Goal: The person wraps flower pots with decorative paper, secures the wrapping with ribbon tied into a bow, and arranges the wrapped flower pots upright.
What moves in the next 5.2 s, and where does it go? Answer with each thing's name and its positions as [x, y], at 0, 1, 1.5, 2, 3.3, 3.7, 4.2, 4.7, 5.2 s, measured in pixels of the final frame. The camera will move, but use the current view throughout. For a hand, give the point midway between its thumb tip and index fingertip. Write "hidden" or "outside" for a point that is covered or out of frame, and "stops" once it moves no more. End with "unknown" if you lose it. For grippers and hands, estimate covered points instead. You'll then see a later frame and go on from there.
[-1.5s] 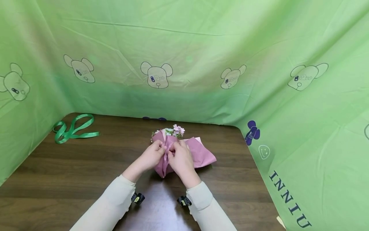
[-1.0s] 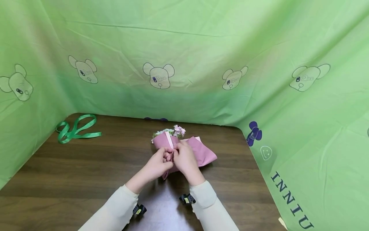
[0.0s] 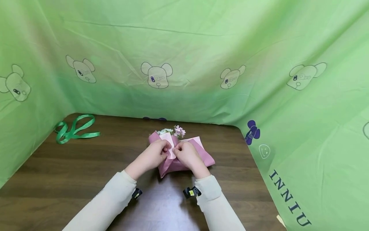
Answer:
left hand: [171, 153] [179, 154] [181, 154] [180, 153] [180, 154] [180, 153] [181, 155] stops
right hand: [178, 153] [179, 155] [177, 159] [175, 175] [173, 182] [174, 175] [179, 168] [183, 170] [184, 162]

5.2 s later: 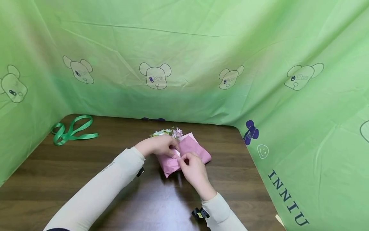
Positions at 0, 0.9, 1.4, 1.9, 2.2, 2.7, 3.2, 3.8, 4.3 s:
right hand: [183, 162] [186, 156] [182, 151] [183, 150] [189, 158] [176, 179] [176, 178] [189, 173] [187, 162]

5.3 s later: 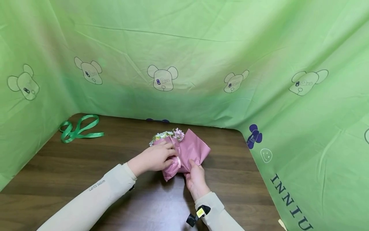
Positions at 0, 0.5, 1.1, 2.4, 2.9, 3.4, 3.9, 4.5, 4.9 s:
right hand: [193, 158] [201, 153] [203, 150] [196, 154] [208, 155] [201, 153] [186, 151] [183, 151] [180, 152]

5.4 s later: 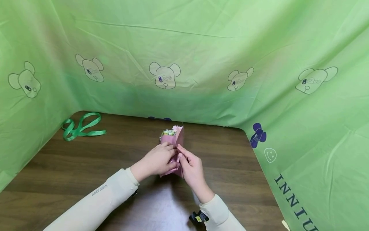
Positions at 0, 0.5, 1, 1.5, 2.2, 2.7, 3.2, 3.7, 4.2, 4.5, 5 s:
left hand: [181, 158] [176, 157] [175, 158] [173, 160] [172, 157] [171, 150] [171, 152] [167, 143] [175, 131] stops
right hand: [181, 150] [181, 150] [179, 151] [176, 153] [175, 153] [174, 154] [170, 157] [170, 159] stops

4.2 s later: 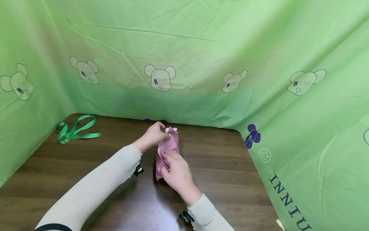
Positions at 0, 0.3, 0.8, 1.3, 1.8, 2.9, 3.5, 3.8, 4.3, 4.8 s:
left hand: [170, 132] [170, 133] [172, 132] [167, 133] [164, 150] [169, 150] [170, 155] [171, 154] [170, 155] [168, 158]
right hand: [166, 161] [166, 162] [166, 162] [165, 162] [165, 162] [169, 163] [171, 167] [167, 171] [167, 177] [170, 169]

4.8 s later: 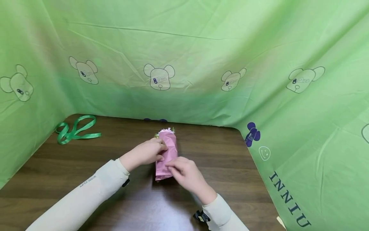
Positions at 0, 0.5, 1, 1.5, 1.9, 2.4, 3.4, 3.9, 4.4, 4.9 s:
flowers wrapped in pink paper: [167, 154] [168, 155] [167, 156] [168, 163] stops
left hand: [168, 157] [168, 156] [162, 159] [162, 164] [162, 165] [160, 166] [161, 165] [146, 154] [95, 132] [100, 136]
right hand: [170, 167] [177, 152] [173, 158] [174, 166] [174, 169] [174, 170] [168, 169] stops

